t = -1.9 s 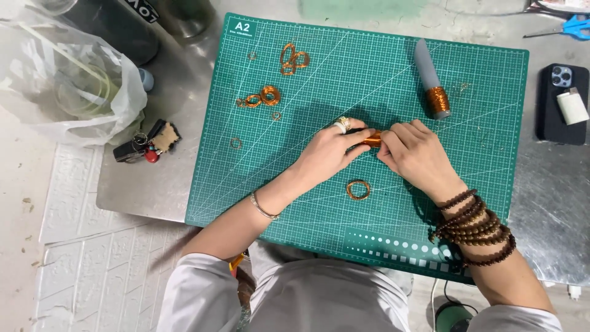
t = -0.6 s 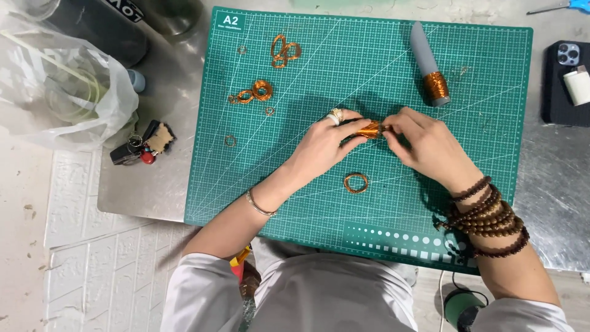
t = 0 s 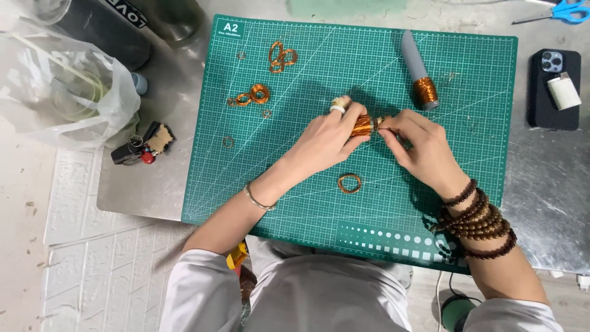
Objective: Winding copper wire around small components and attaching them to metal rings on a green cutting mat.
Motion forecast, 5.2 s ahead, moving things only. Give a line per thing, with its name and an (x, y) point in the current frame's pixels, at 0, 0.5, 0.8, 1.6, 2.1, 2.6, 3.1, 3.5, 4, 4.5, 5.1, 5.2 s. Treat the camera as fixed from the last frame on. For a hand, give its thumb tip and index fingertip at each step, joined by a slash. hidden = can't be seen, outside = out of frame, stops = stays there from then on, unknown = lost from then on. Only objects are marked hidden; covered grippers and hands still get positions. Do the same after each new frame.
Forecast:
copper wire spool: (362, 125) (353, 131) (353, 133) (350, 134) (350, 136) (350, 135) (351, 139) (349, 139) stops
small copper-wound ring component: (382, 124) (379, 125) (376, 128) (374, 129) (372, 130) (371, 130) (371, 135) (370, 136) hidden hidden hidden hidden
left hand: (363, 140)/(365, 113) (367, 134)/(365, 123) (369, 138)/(361, 122) (365, 139)/(363, 114) (362, 140)/(362, 116) (361, 148)/(360, 121) (355, 153)/(357, 129) (361, 147)/(358, 134) (361, 149)/(356, 131) (359, 151)/(355, 129) stops
right hand: (379, 130)/(377, 128) (376, 134)/(372, 133) (373, 138)/(371, 135) (372, 139)/(368, 140) (371, 140)/(368, 140) (369, 138)/(369, 138) (370, 140)/(369, 139) (370, 141)/(369, 143) (367, 143)/(364, 145) stops

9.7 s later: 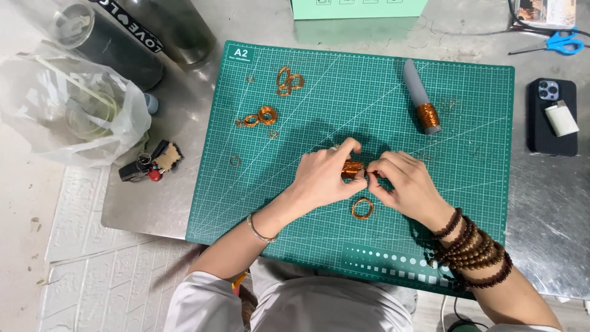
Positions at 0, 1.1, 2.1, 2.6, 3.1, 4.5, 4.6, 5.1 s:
left hand: (359, 179)/(359, 153) (360, 180)/(360, 158) (361, 180)/(358, 164) stops

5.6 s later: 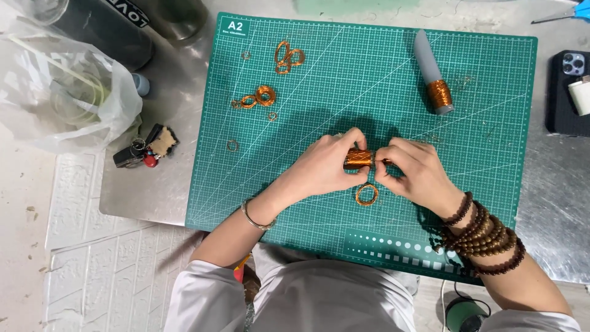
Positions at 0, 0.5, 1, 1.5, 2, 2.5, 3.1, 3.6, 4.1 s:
small copper-wound ring component: (386, 162) (385, 162) (381, 158) (377, 154) (378, 151) (379, 152) (383, 159) stops
left hand: (368, 174)/(364, 153) (367, 174)/(364, 152) (368, 164)/(363, 149) (367, 162)/(363, 151) (366, 160)/(363, 149) (366, 161)/(364, 149) (368, 165)/(366, 152) (370, 167)/(369, 154) (368, 160)/(363, 150)

